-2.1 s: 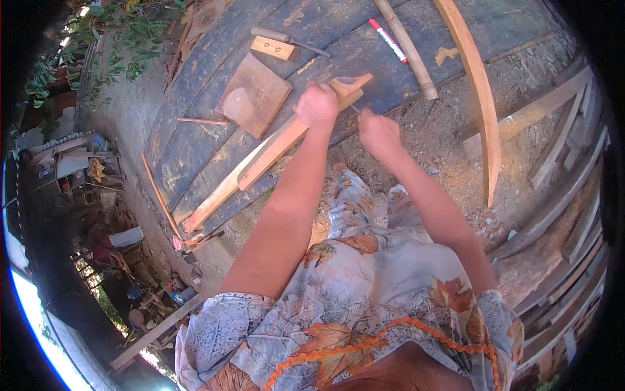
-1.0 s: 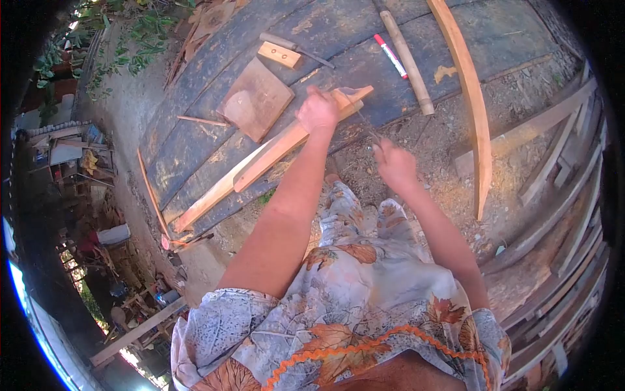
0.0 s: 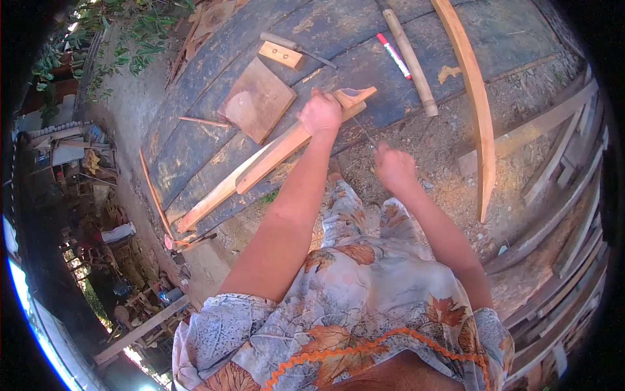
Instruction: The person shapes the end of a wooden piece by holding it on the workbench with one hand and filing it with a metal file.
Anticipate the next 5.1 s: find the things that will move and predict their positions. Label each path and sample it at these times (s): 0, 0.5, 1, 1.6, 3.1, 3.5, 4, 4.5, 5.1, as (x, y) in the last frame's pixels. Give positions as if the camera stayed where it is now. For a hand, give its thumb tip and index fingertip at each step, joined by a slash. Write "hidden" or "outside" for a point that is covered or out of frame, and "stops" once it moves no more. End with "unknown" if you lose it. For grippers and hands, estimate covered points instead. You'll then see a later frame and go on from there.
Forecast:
long thin metal file: (359, 124) (361, 127) (362, 128) (364, 116) (343, 101) (366, 132) (359, 129) (360, 125) (347, 109)
right hand: (378, 152)/(383, 154) (379, 154)/(383, 154) (382, 160)/(385, 160) (379, 147)/(386, 151) (362, 130)/(364, 131) (382, 157)/(387, 159) (378, 155)/(381, 155) (380, 153)/(382, 153) (367, 137)/(370, 138)

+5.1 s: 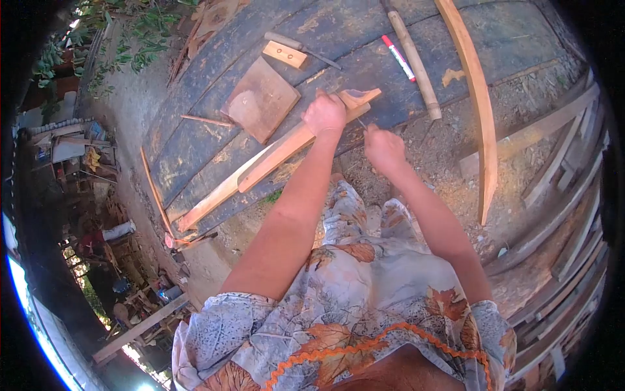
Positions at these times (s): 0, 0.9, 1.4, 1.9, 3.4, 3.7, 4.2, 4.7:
long thin metal file: (352, 110) (456, 174) hidden hidden (466, 173) (459, 173) (474, 179) (482, 192)
left hand: (330, 95)/(324, 99) (300, 122)/(311, 134) unknown
right hand: (372, 139)/(374, 139) (456, 219)/(458, 209) unknown

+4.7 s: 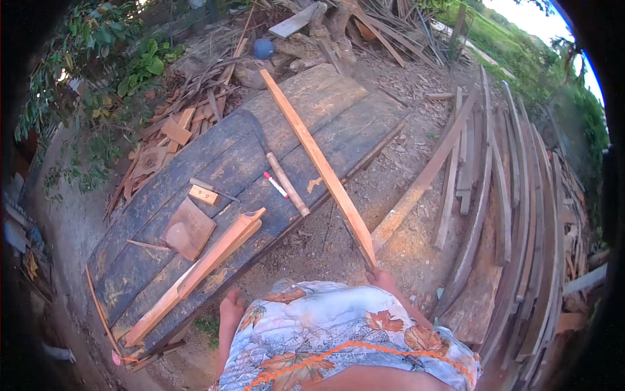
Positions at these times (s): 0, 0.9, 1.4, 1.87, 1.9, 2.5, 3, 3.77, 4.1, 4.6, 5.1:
long thin metal file: (355, 242) (341, 252) (339, 253) (330, 257) (329, 256) (337, 256) (324, 253) (276, 222) (252, 220) (250, 223) (247, 224)
left hand: (245, 299)/(240, 291) (233, 255)/(218, 232) (232, 252)/(218, 232) (229, 249)/(217, 232) (229, 249)/(217, 232) (228, 250)/(216, 234) (228, 249)/(216, 233) (230, 223)/(225, 222) (232, 218)/(231, 223) stops
right hand: (367, 276)/(370, 272) (354, 281)/(359, 281) (347, 284)/(351, 281) (339, 287)/(344, 286) (340, 287)/(345, 286) (347, 286)/(350, 285) (334, 285)/(339, 283) (293, 245)/(296, 241) (267, 234)/(272, 233) (266, 239)/(270, 239) (270, 244)/(270, 242)

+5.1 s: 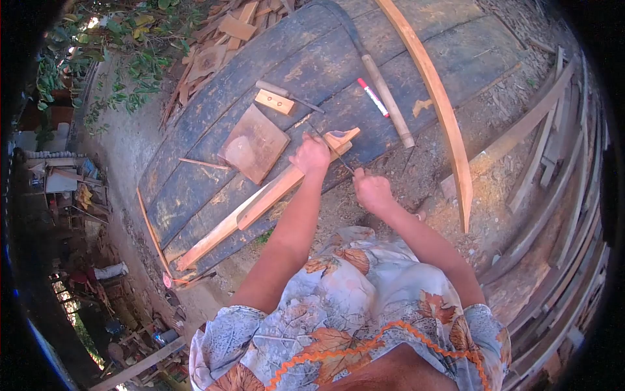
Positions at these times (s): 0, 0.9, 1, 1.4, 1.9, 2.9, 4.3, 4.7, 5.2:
long thin metal file: (334, 151) (344, 161) (344, 161) (335, 151) (334, 151) (334, 149) (341, 154) (350, 168) (350, 165)
right hand: (361, 182)/(362, 179) (368, 190)/(370, 187) (366, 188)/(369, 187) (363, 183)/(362, 179) (360, 180)/(359, 176) (360, 180)/(359, 175) (366, 184)/(365, 180) (374, 194)/(374, 191) (374, 195)/(373, 191)

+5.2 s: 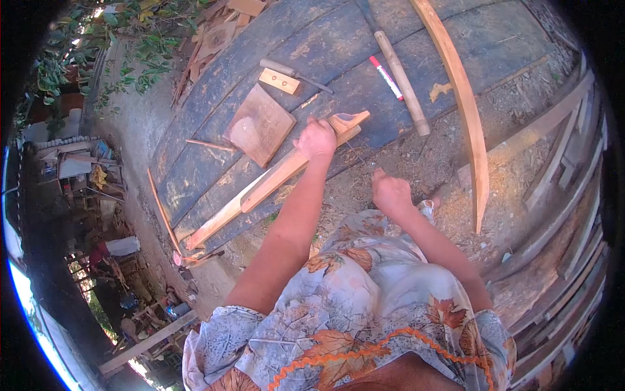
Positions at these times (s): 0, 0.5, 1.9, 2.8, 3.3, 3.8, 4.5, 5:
long thin metal file: (356, 152) (356, 154) (347, 147) (338, 133) (337, 131) (346, 132) (347, 146) (349, 145)
right hand: (381, 186)/(381, 182) (380, 186)/(380, 182) (370, 179)/(371, 174) (365, 164)/(365, 161) (363, 163)/(364, 161) (364, 164)/(370, 162) (368, 174)/(370, 171) (371, 173)/(371, 169)

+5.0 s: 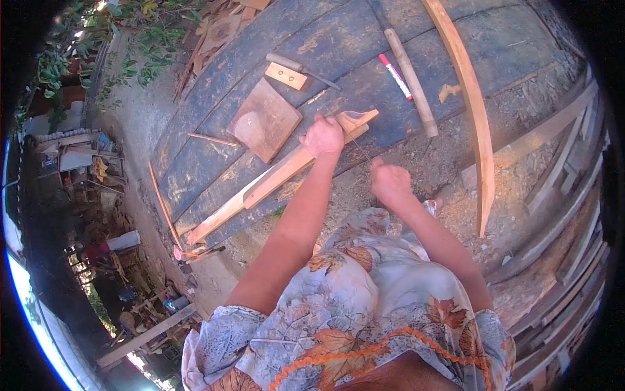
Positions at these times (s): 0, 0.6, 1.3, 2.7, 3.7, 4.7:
long thin metal file: (357, 144) (345, 129) (347, 131) (356, 140) (352, 138) (358, 146)
right hand: (379, 174)/(378, 169) (372, 161)/(372, 158) (366, 156)/(369, 156) (380, 174)/(381, 171) (374, 167)/(375, 163) (380, 174)/(380, 171)

